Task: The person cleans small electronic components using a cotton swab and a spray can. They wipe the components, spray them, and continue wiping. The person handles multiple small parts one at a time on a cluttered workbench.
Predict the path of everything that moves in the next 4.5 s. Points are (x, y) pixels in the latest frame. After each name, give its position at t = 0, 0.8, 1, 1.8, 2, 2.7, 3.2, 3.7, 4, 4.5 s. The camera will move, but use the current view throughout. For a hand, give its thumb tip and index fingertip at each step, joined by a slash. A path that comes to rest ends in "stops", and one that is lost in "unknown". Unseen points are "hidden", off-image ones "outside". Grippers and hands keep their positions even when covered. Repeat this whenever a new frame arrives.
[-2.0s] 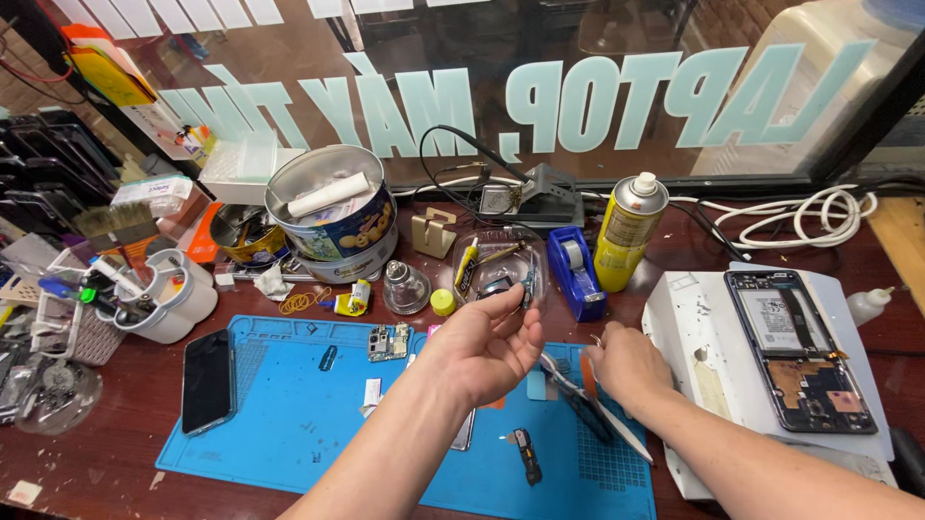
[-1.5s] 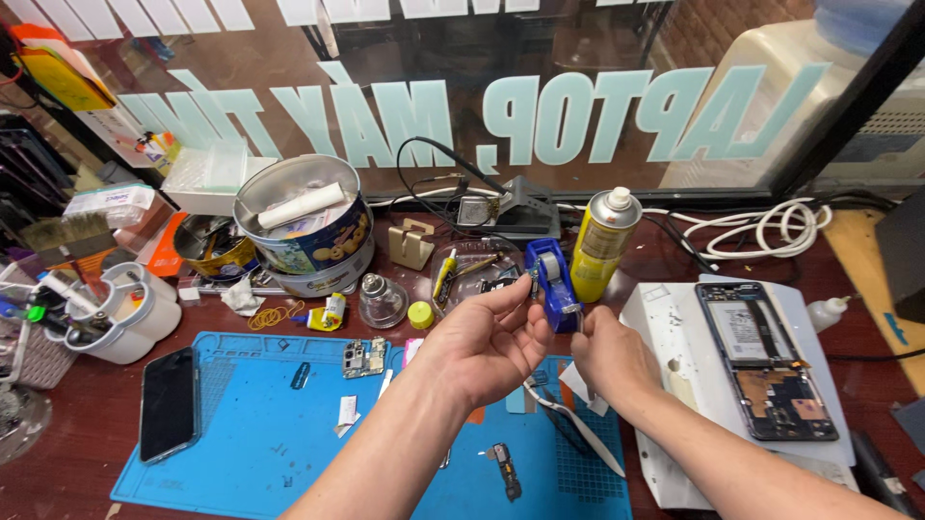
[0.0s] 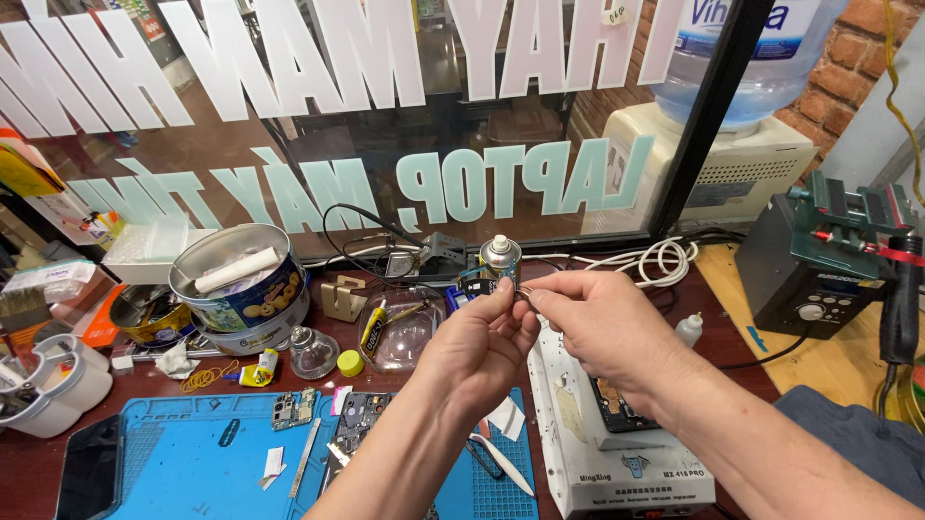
silver metal tweezers: (538, 305) (551, 285) (576, 270) (593, 320) (578, 309) (576, 316) (628, 311) hidden hidden hidden
small circuit board with black flex cable: (494, 286) (498, 285) (512, 286) (537, 300) (535, 301) (539, 310) (538, 293) (510, 308) (492, 310) (488, 317)
opened phone frame with battery: (619, 397) (619, 397) (619, 397) (619, 397) (619, 397) (619, 397) (619, 397) (623, 364) (622, 366) (629, 356)
left hand: (502, 281)/(511, 290) (499, 281)/(513, 296) (524, 297)/(533, 310) (539, 307)/(537, 304) (537, 307)/(540, 301) (541, 313)/(545, 311) (538, 299)/(542, 296) (513, 307)/(514, 305) (495, 307)/(497, 304) (492, 313)/(494, 310)
right hand: (532, 290)/(519, 300) (523, 294)/(517, 296) (552, 282)/(554, 277) (574, 295)/(552, 303) (576, 307)/(553, 307) (576, 316)/(558, 319) (610, 280)/(591, 289) (587, 369)/(640, 328) (590, 369)/(636, 319) (596, 347)/(638, 315)

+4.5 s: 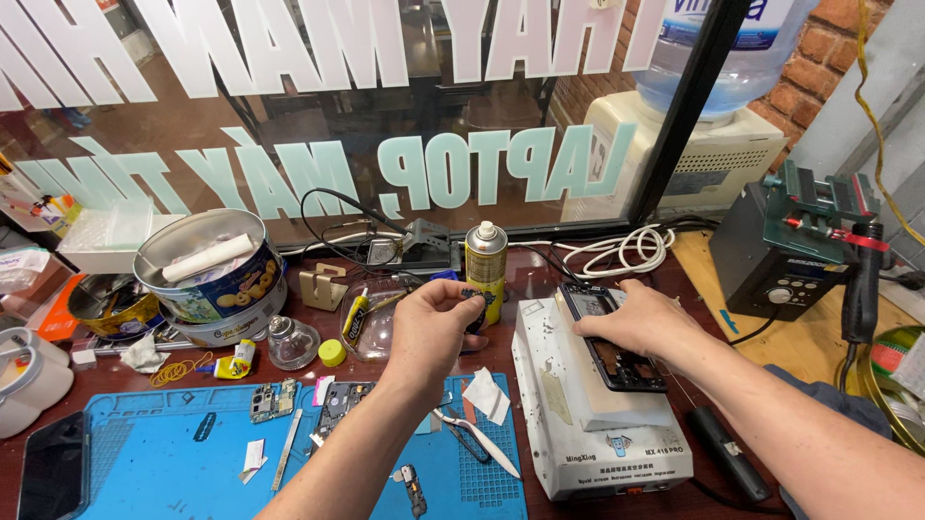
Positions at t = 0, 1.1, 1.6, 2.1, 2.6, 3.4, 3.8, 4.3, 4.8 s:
silver metal tweezers: hidden (629, 278) (601, 291) (572, 275) (526, 294) (512, 292) (506, 287) stops
small circuit board with black flex cable: (476, 303) (555, 293) (533, 286) (506, 289) (490, 279) (480, 274) stops
opened phone frame with battery: (611, 341) (594, 384) stops
left hand: (480, 299)/(481, 296) (532, 282)/(524, 292) (532, 290)/(538, 311) (531, 283)/(533, 298) (496, 268)/(510, 276) (491, 269)/(501, 279) stops
right hand: (580, 332)/(619, 301) (586, 286)/(586, 286) (571, 294)/(569, 299) (571, 284)/(551, 300) (530, 289)/(514, 276) (512, 290)/(501, 285) (507, 287)/(495, 275) stops

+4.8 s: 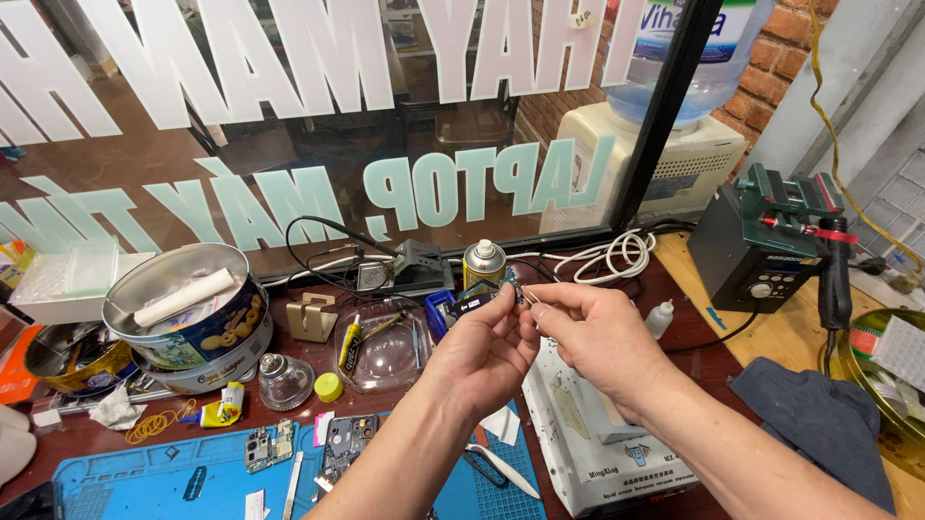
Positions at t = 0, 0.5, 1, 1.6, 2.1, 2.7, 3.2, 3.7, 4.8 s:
left hand: (502, 285)/(516, 291) (506, 286)/(518, 293) (506, 286)/(518, 295) (505, 282)/(519, 291) (505, 280)/(521, 292) (506, 285)/(515, 297) (505, 289)/(508, 303) (512, 299)/(511, 313) (505, 300)/(513, 305)
right hand: (534, 308)/(516, 293) (533, 308)/(515, 296) (535, 313)/(516, 293) (533, 308)/(518, 290) (538, 309)/(523, 292) (542, 311)/(525, 310) (534, 320)/(520, 310) (536, 322)/(536, 323) (546, 295)/(548, 299)

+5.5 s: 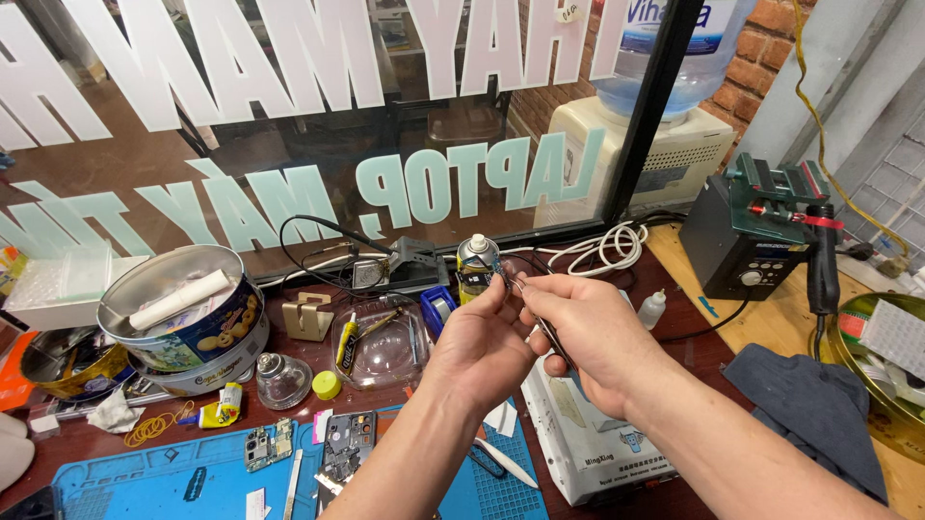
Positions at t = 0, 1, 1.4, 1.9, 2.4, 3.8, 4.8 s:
silver metal tweezers: (549, 334) (547, 329) (559, 319) (563, 290) (576, 291) (524, 320) (525, 317)
small circuit board with black flex cable: (491, 276) (495, 284) (500, 282) (499, 283) (536, 289) (507, 313) (507, 310)
left hand: (492, 272)/(515, 277) (507, 282)/(528, 291) (512, 282)/(539, 289) (514, 283)/(536, 287) (506, 295)/(518, 305) (500, 289)/(511, 308) (497, 288)/(508, 310)
right hand: (526, 288)/(509, 298) (528, 289)/(527, 307) (550, 277)/(538, 295) (530, 293)/(528, 296) (552, 286)/(559, 281) (524, 324)/(518, 322) (533, 322)/(521, 328)

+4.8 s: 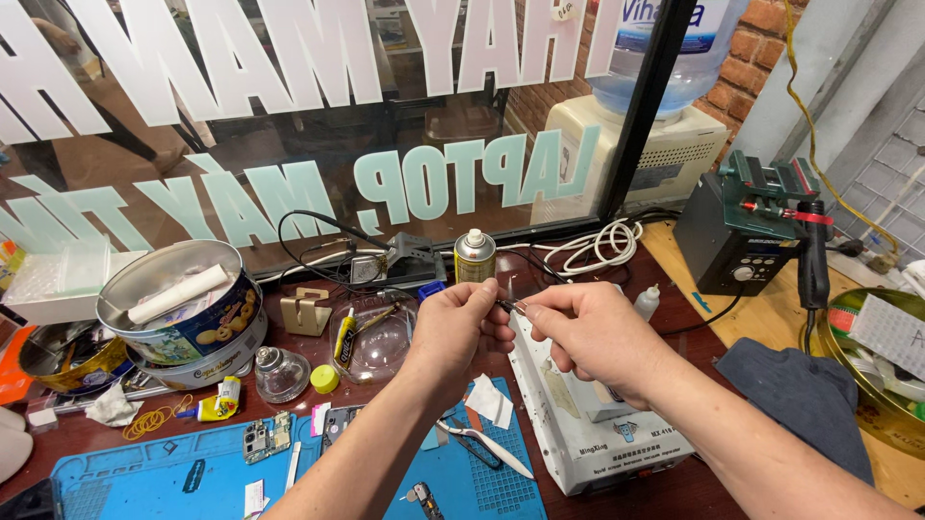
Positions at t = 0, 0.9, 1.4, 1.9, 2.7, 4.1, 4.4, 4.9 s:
small circuit board with black flex cable: (504, 303) (511, 310) (510, 310) (506, 304) (506, 310) (494, 348) stops
left hand: (494, 281)/(505, 303) (504, 286)/(512, 307) (495, 287)/(506, 307) (495, 282)/(504, 302) (495, 287)/(501, 313) (501, 320)/(503, 317) (503, 322)/(505, 320) (508, 324)/(510, 323)
right hand: (529, 314)/(518, 320) (525, 315)/(531, 337) (530, 311)/(525, 329) (531, 313)/(522, 319) (531, 311)/(534, 335) (519, 322)/(509, 315) (511, 323)/(510, 319) (520, 321)/(518, 323)

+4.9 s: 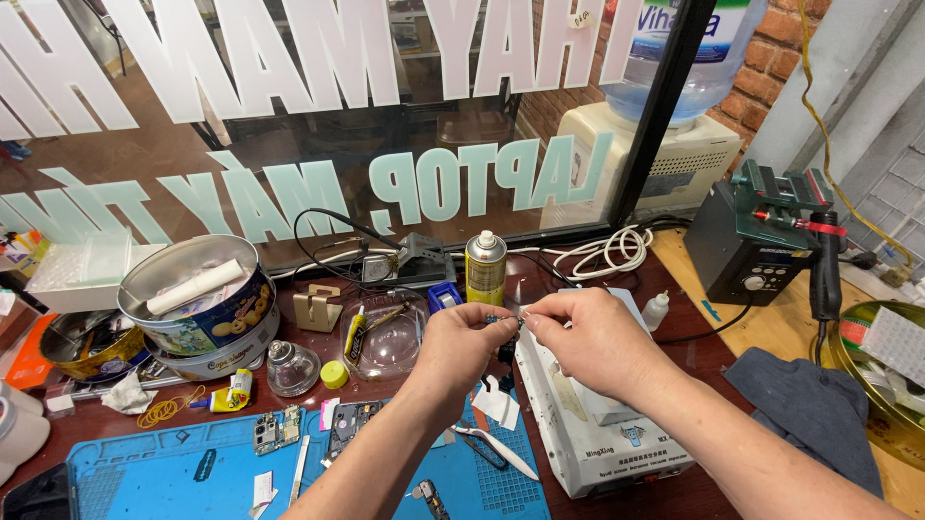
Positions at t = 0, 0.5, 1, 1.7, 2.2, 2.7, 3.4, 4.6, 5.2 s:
white toothbrush: (499, 446) (499, 446) (499, 446) (478, 444) (465, 415) (507, 242) (500, 244) (492, 269) (500, 272)
silver metal tweezers: (522, 316) (522, 321) (528, 308) (487, 412) (466, 466) stops
small circuit board with black flex cable: (503, 347) (502, 347) (504, 349) (396, 370) (384, 351) (426, 306) (441, 298) (449, 283) (452, 290)
left hand: (514, 324)/(516, 323) (517, 325)/(515, 325) (514, 323)/(514, 323) (380, 335)/(380, 336) (383, 327)/(387, 331) (440, 295)/(441, 297) (455, 294)/(457, 294) (461, 284)/(466, 273) (459, 291)/(466, 282)
right hand: (526, 321)/(525, 323) (525, 325)/(522, 325) (532, 313)/(530, 317) (468, 439)/(472, 431) (472, 426)/(479, 421) (508, 251)/(501, 219) (509, 254)/(494, 234) (497, 292)/(471, 248) (504, 295)/(480, 251)

